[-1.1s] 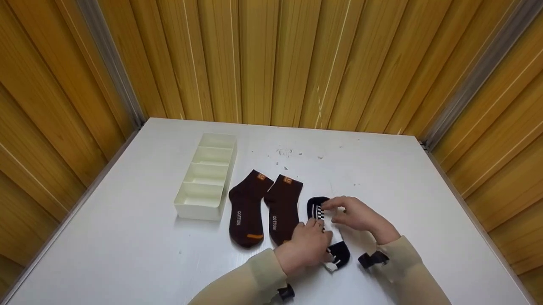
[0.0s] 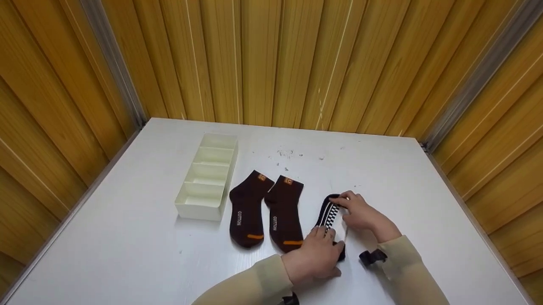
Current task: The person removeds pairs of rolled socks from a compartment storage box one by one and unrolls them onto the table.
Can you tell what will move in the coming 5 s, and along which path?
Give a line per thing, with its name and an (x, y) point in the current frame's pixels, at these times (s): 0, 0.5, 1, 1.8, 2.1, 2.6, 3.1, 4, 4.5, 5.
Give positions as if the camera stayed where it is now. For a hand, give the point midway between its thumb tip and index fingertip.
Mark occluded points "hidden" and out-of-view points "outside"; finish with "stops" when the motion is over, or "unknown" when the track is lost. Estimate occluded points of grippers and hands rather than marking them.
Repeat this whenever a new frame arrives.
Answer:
white and black checkered ankle sock: (332, 222) (338, 214) (328, 213) (324, 216) (324, 216) (321, 211) (321, 211) (328, 206) (349, 207) (351, 214)
left hand: (347, 261) (341, 242) (335, 219) (329, 225) (332, 229) (331, 245) (327, 235) (339, 235) (364, 238) (367, 243)
right hand: (343, 209) (370, 216) (356, 242) (342, 221) (342, 195) (338, 196) (338, 195) (342, 187) (363, 189) (366, 196)

